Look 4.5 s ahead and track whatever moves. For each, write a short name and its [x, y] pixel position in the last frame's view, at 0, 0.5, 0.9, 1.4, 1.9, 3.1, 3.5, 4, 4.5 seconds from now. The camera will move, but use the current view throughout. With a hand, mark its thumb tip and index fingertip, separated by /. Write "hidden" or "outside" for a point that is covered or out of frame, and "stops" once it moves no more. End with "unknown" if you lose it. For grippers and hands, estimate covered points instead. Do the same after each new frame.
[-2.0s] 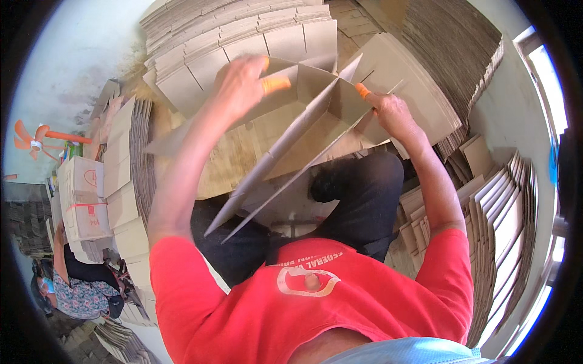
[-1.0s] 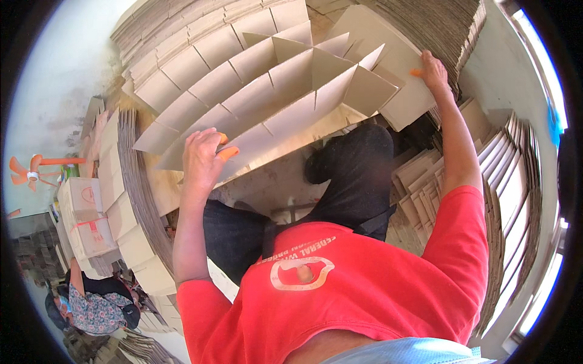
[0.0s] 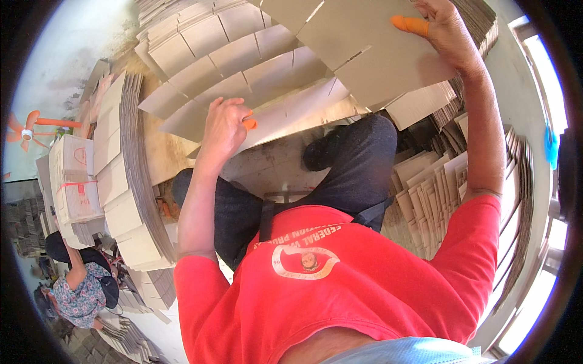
cardboard divider grid: [255, 86] [259, 92] [258, 95] [258, 98] [259, 96] [295, 72] [275, 84] [230, 101] [244, 91]
short slotted cardboard sheet: [360, 41] [327, 50] [309, 50] [309, 49] [307, 50] [309, 64] stops
short slotted cardboard sheet: [421, 102] [421, 102] [421, 102] [421, 102] [421, 102] [404, 67] [419, 22] [276, 64] [242, 74]
left hand: [250, 122]/[246, 119] [259, 119]/[248, 113] [229, 49]/[223, 42] [232, 55]/[230, 47] [252, 70]/[249, 66] [246, 116]/[232, 97] [261, 126]/[246, 111] [264, 121]/[258, 115] [262, 115]/[257, 109]
right hand: [399, 22]/outside [358, 49]/[340, 17] [344, 51]/[319, 20] [334, 45]/[307, 22] [337, 62]/[313, 30] [423, 70]/[436, 66] [451, 8]/outside [325, 33]/[302, 2] [282, 77]/[246, 44]

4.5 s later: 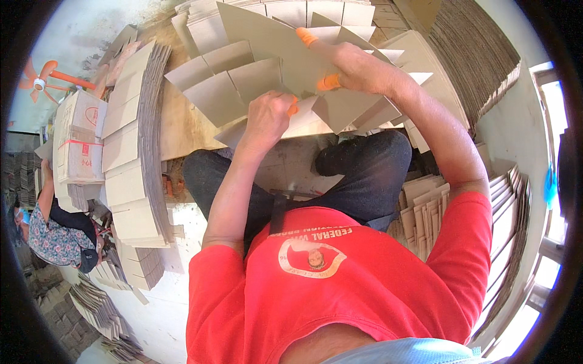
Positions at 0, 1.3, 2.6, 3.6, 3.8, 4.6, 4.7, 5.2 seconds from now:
cardboard divider grid: [282, 82] [322, 81] [247, 105] [273, 88] [273, 85] [288, 77] [286, 76] [285, 83]
short slotted cardboard sheet: [296, 64] [295, 80] hidden hidden hidden hidden hidden hidden
short slotted cardboard sheet: [433, 86] [427, 87] [256, 77] [234, 86] [235, 87] [233, 83] [229, 84] [235, 97]
left hand: [296, 109]/[291, 102] [265, 116]/[256, 101] [247, 118]/[243, 114] [243, 110]/[242, 103] [243, 109]/[243, 102] [215, 110]/[219, 108] [214, 111]/[221, 110] [257, 111]/[262, 103]
right hand: [326, 76]/[300, 37] [451, 92]/[464, 93] [272, 39]/[252, 10] [251, 69]/[241, 54] [248, 75]/[238, 60] [265, 90]/[253, 73] [265, 91]/[250, 73] [282, 106]/[257, 90]

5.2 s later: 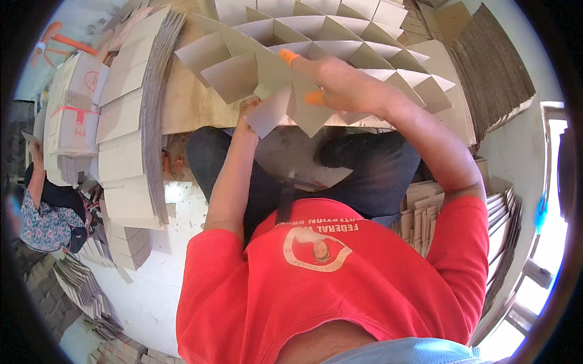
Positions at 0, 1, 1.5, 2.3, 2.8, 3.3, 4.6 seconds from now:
cardboard divider grid: [314, 68] [295, 76] [252, 61] hidden hidden hidden hidden
short slotted cardboard sheet: [446, 86] [446, 86] [434, 92] [428, 94] [432, 90] [444, 76] [427, 39]
long slotted cardboard strip: hidden [305, 14] [305, 14] [305, 14] [305, 14] [314, 17] [344, 54]
left hand: [276, 92]/[282, 84] [278, 67]/[273, 57] [235, 76]/[230, 72] [201, 60]/[184, 57] outside outside [379, 46]/[381, 48]
right hand: [315, 92]/[291, 70] [349, 86]/[343, 57] [388, 49]/[387, 27] [450, 130]/[468, 127] [472, 122]/[475, 127] [485, 129]/[486, 125] [429, 81]/[446, 62]

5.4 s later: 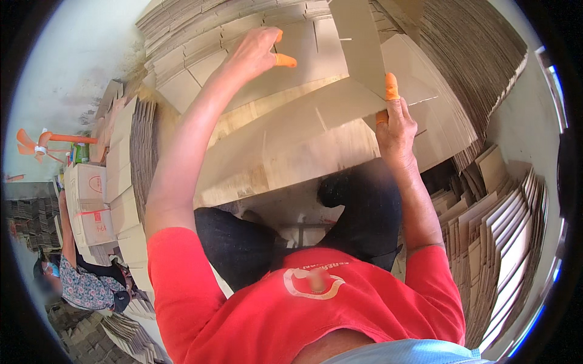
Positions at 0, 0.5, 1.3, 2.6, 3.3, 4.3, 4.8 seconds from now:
short slotted cardboard sheet: [363, 50] [354, 47] [351, 51] [356, 62] [348, 43] [344, 42] [349, 49]
long slotted cardboard strip: [296, 136] [305, 134] [303, 142] [301, 155] [319, 154] [317, 155] [318, 166]
long slotted cardboard strip: [246, 73] [249, 72] [251, 78] [286, 84] [305, 114] [302, 114] [304, 125]
long slotted cardboard strip: hidden hidden hidden [229, 80] [243, 69] [252, 64] [260, 79]
left hand: [293, 66]/[278, 40] [280, 40]/[279, 28] [290, 47]/[297, 42] [327, 79]/[315, 71] [281, 40]/[279, 25] [279, 31]/[283, 29] [290, 40]/[295, 40]
right hand: [382, 111]/[389, 75] [385, 108]/[388, 69] [381, 110]/[382, 71] [374, 127]/[383, 89] [383, 127]/[384, 87] [380, 132]/[381, 94] [388, 143]/[386, 107]

